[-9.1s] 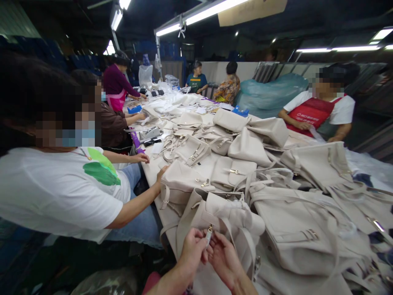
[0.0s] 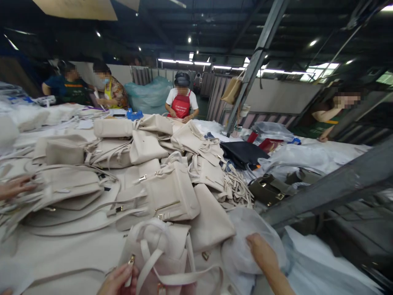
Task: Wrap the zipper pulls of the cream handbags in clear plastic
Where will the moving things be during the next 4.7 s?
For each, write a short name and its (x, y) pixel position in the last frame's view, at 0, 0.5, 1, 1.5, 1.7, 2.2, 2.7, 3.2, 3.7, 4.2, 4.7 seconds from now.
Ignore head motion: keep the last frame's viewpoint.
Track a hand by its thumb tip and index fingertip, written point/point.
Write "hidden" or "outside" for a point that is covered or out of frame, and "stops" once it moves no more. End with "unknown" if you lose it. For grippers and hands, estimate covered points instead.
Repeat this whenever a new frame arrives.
cream handbag with wrapped handle: hidden (158, 262) (157, 262) (160, 274) (161, 275) (155, 272) (157, 266) (159, 264) (162, 260) (162, 257) (164, 254)
small clear plastic strip: hidden hidden hidden (231, 258) outside outside (132, 279) (131, 277) (135, 280) (136, 270) (136, 269)
right hand: (251, 241)/(246, 239) (256, 243)/(256, 249) (256, 243)/(254, 243) (230, 245)/(234, 253) outside (132, 281)/(137, 282) (130, 272)/(136, 269) (133, 272)/(137, 265) (138, 266)/(143, 256) (139, 260)/(141, 249) (138, 260)/(144, 251)

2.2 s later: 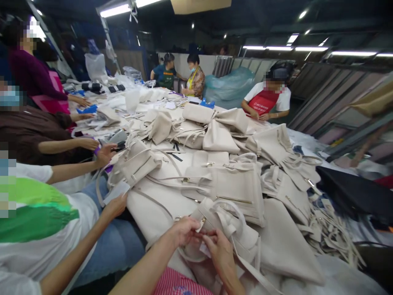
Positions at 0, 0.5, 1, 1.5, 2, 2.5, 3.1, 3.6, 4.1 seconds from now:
cream handbag with wrapped handle: (224, 242) (225, 239) (226, 238) (227, 237) (227, 235) (228, 234) (227, 231) stops
small clear plastic strip: (206, 247) (202, 232) (201, 231) (202, 234) (203, 228) stops
right hand: (205, 234)/(208, 237) (203, 227)/(205, 228) (204, 229)/(205, 225) (207, 227)/(208, 222) (207, 223)/(207, 216) (206, 222)/(208, 219) (205, 221)/(207, 223) (204, 221)/(205, 225) (206, 216)/(205, 221)

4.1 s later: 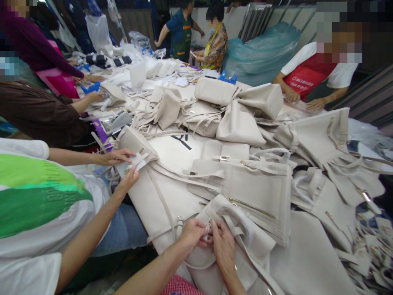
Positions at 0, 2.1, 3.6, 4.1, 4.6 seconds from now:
cream handbag with wrapped handle: (236, 243) (222, 263) (228, 259) (231, 260) (231, 263)
small clear plastic piece: hidden outside (201, 248) (201, 249) (201, 252)
left hand: (211, 231)/(206, 228) (211, 238)/(206, 243) (202, 247)/(203, 245) (199, 252)/(204, 246) (198, 253)/(197, 249)
right hand: (212, 222)/(210, 225) outside (201, 247)/(200, 258) (202, 251)/(208, 256) (207, 245)/(207, 256)

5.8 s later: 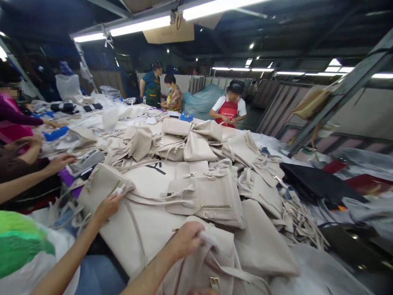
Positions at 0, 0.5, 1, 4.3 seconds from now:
cream handbag with wrapped handle: (203, 262) (204, 272) (190, 274) (206, 234)
left hand: (202, 241)/(206, 240) (125, 183)/(135, 185) (201, 271)/(198, 270) (199, 233)/(197, 230)

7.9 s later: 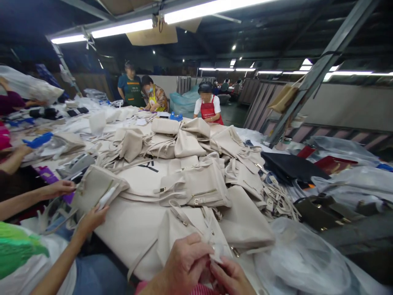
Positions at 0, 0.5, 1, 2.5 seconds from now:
cream handbag with wrapped handle: (187, 238) (190, 244) stops
small clear plastic wrapper: (216, 256) (215, 269) (209, 263) (202, 263)
left hand: (206, 255)/(215, 261) (203, 251)/(198, 243) (208, 260)/(203, 261) (210, 276)/(211, 260)

